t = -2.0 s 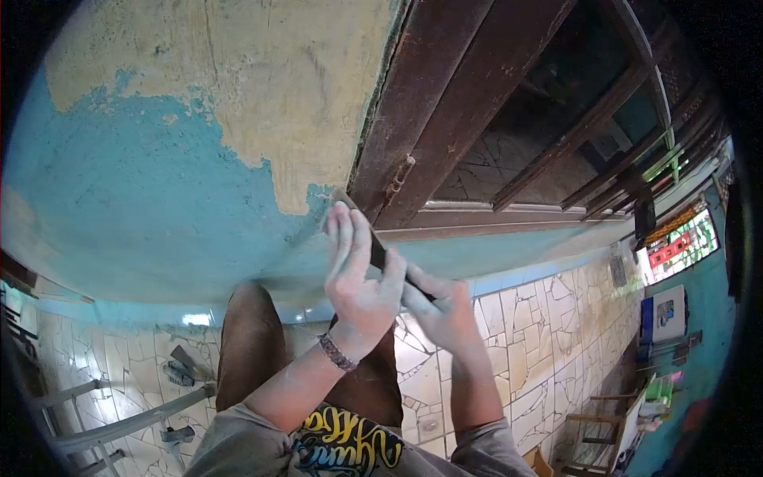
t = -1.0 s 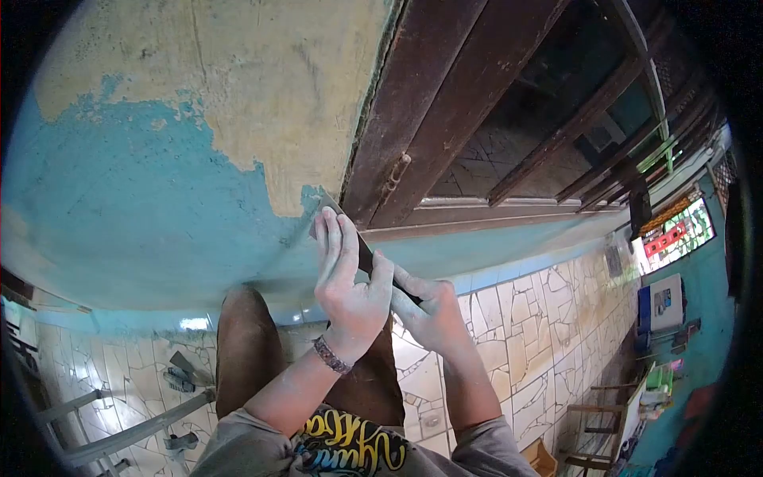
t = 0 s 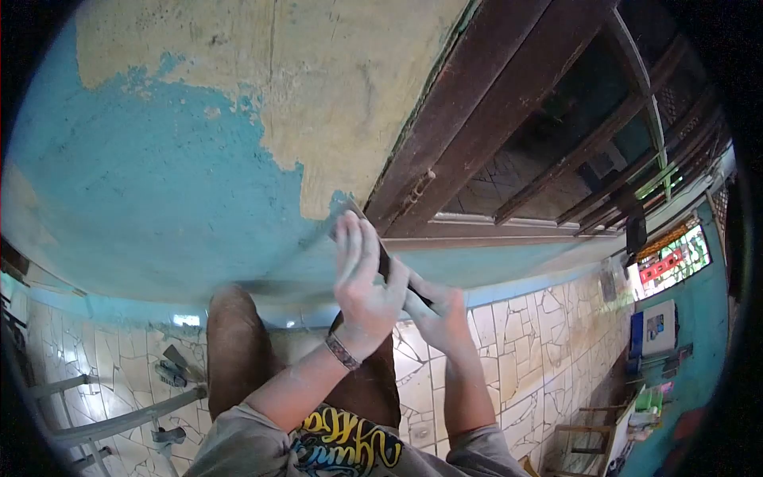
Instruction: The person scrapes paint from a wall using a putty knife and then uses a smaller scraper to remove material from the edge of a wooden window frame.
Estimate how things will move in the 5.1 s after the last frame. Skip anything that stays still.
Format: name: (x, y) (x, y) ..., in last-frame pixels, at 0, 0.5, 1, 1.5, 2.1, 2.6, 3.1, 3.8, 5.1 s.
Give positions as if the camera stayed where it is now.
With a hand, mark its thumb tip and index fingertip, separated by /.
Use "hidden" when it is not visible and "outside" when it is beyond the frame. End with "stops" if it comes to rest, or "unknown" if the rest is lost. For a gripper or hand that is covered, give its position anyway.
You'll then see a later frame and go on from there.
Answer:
wide metal putty knife with gray-green handle: (383, 258) (425, 232) (430, 220) (432, 227) (351, 288) (309, 252) (311, 248) (306, 252) (306, 258)
left hand: (388, 258)/(363, 218) (443, 281)/(407, 221) (445, 274)/(409, 209) (438, 277)/(412, 216) (335, 282)/(350, 278) (317, 252)/(327, 272) (321, 240)/(330, 258) (315, 251)/(323, 267) (306, 283)/(323, 284)
right hand: (402, 295)/(401, 267) (445, 281)/(448, 248) (450, 264)/(454, 232) (446, 271)/(450, 241) (357, 324)/(344, 312) (315, 279)/(304, 272) (320, 273)/(305, 269) (310, 282)/(297, 279) (306, 213)/(300, 224)

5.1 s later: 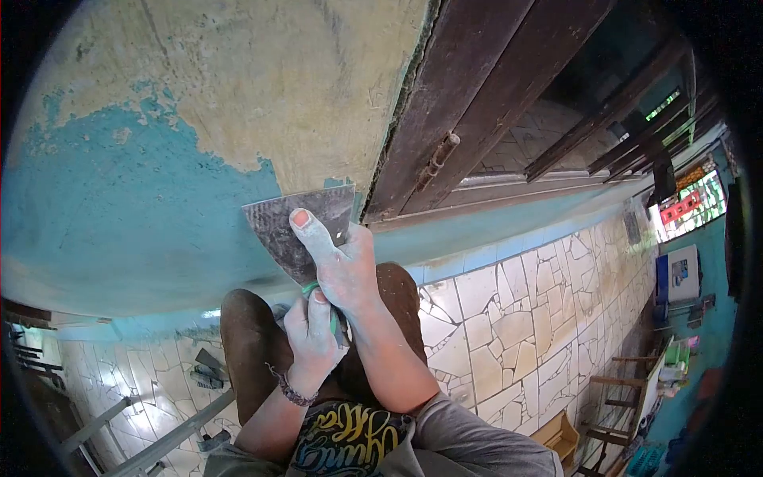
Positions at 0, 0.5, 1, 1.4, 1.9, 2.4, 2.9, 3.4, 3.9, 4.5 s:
wide metal putty knife with gray-green handle: (309, 265) (309, 261) (304, 263) (300, 261) (294, 264) (302, 265) (304, 264) (297, 253) (292, 266) (296, 264)
left hand: (314, 292)/(336, 286) (319, 288)/(337, 279) (316, 288)/(333, 302) (316, 290)/(330, 284) (307, 292)/(322, 279) (316, 288)/(333, 293) (317, 290)/(334, 279) (313, 283)/(324, 274) (306, 291)/(324, 283) (312, 290)/(332, 294)
right hand: (295, 215)/(294, 225) (296, 211)/(296, 219) (292, 214)/(291, 218) (287, 213)/(289, 221) (279, 215)/(281, 219) (288, 213)/(288, 215) (289, 213)/(288, 215) (285, 200)/(284, 207) (279, 214)/(283, 228) (283, 217)/(285, 228)

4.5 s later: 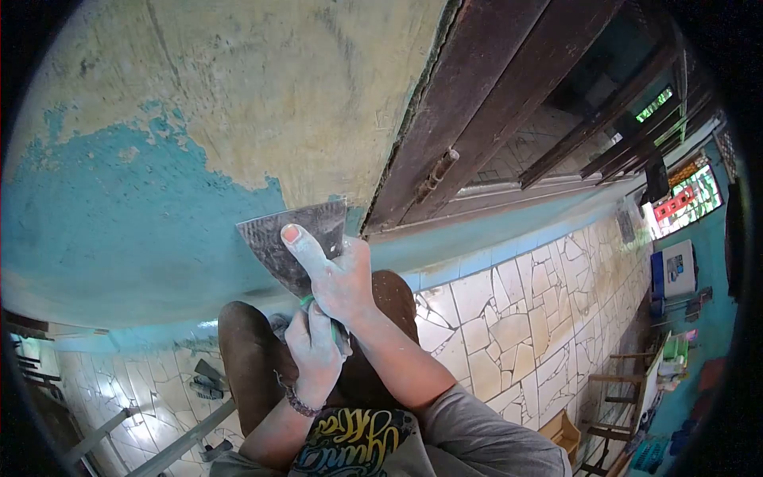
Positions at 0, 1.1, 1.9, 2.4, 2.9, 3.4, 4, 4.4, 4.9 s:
wide metal putty knife with gray-green handle: (300, 278) (298, 276) (298, 277) (295, 285) (290, 287) (285, 287) (290, 283) (287, 282) (326, 301)
left hand: (317, 302)/(335, 305) (315, 305)/(329, 299) (315, 305)/(326, 300) (311, 305)/(324, 305) (305, 309)/(316, 300) (299, 312)/(309, 306) (301, 311)/(310, 306) (304, 308)/(315, 309) (332, 327)/(347, 341)
right hand: (287, 233)/(289, 243) (287, 229)/(289, 242) (287, 228)/(286, 239) (280, 233)/(280, 240) (276, 235)/(278, 241) (269, 235)/(270, 240) (275, 233)/(272, 242) (274, 234)/(275, 240) (307, 282)/(297, 276)

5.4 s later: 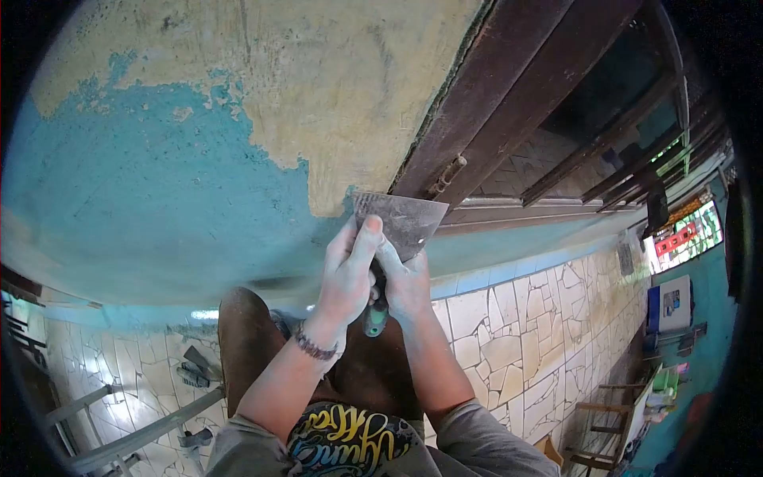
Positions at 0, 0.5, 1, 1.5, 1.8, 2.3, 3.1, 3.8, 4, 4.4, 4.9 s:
wide metal putty knife with gray-green handle: (390, 250) (389, 245) (385, 248) (386, 245) (386, 245) (382, 246) stops
left hand: (370, 214)/(384, 234) (356, 204)/(375, 243) (357, 207)/(372, 245) (359, 206)/(373, 240) (361, 204)/(374, 237) (364, 210)/(374, 241) stops
right hand: (376, 235)/(367, 240) (369, 230)/(365, 238) (367, 232)/(363, 236) (370, 225)/(367, 226) (369, 225)/(369, 220) stops

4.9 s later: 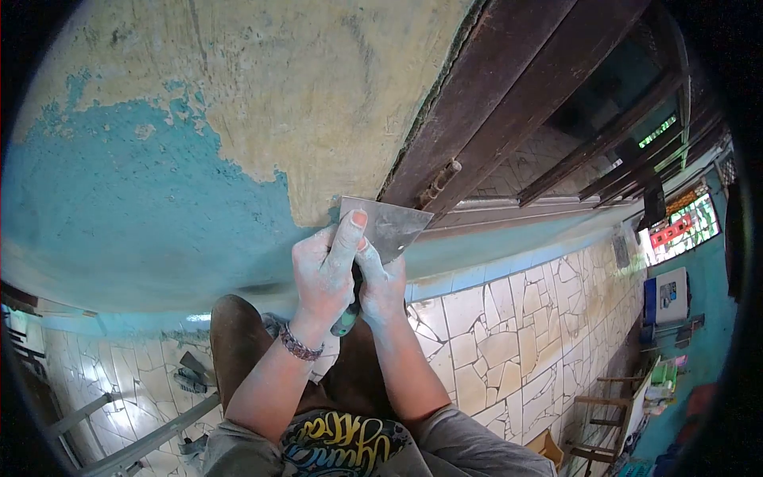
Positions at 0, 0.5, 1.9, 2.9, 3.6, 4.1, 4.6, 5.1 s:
wide metal putty knife with gray-green handle: (370, 252) (369, 255) (367, 253) (369, 255) (417, 319) (407, 358) (372, 375) (372, 364)
left hand: (355, 219)/(362, 249) (353, 217)/(361, 250) (349, 215)/(359, 248) (353, 218)/(361, 252) (339, 248)/(313, 209) (357, 227)/(378, 183) (338, 253)/(346, 206) (348, 359)/(359, 335)
right hand: (357, 237)/(355, 225) (357, 237)/(355, 225) (355, 235)/(353, 226) (357, 238)/(356, 225) (404, 308)/(394, 317) (388, 355)/(388, 359) (367, 377)/(362, 376) (368, 350)/(351, 342)

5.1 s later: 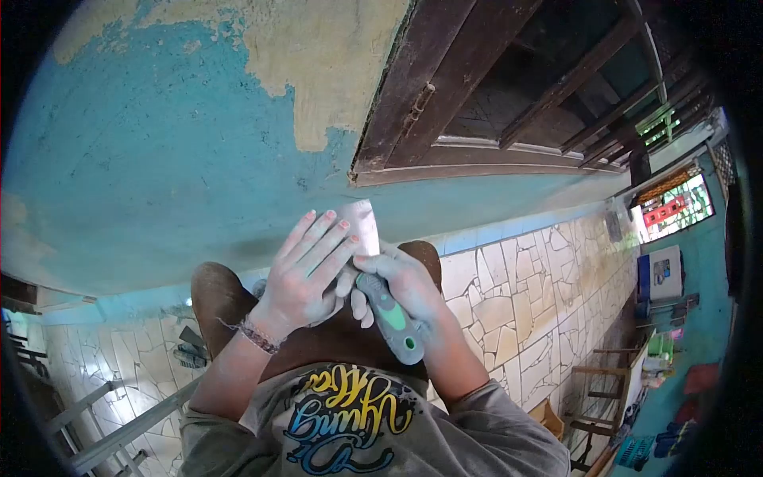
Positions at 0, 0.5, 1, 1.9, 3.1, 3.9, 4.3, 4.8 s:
wide metal putty knife with gray-green handle: (367, 272) (336, 215) (336, 101) (347, 144) (421, 123) (432, 143) (429, 146) (414, 142)
left hand: (344, 269)/(354, 239) (303, 226)/(321, 214) (285, 113)/(287, 116) (301, 168)/(308, 163) (436, 133)/(395, 125) (445, 152)/(390, 131) (448, 155)/(389, 130) (442, 156)/(374, 128)
right hand: (362, 254)/(346, 252) (378, 263)/(366, 203) (334, 113)/(343, 84) (351, 154)/(358, 112) (550, 109)/(493, 148) (564, 162)/(511, 177) (564, 175)/(512, 185) (554, 163)/(502, 177)

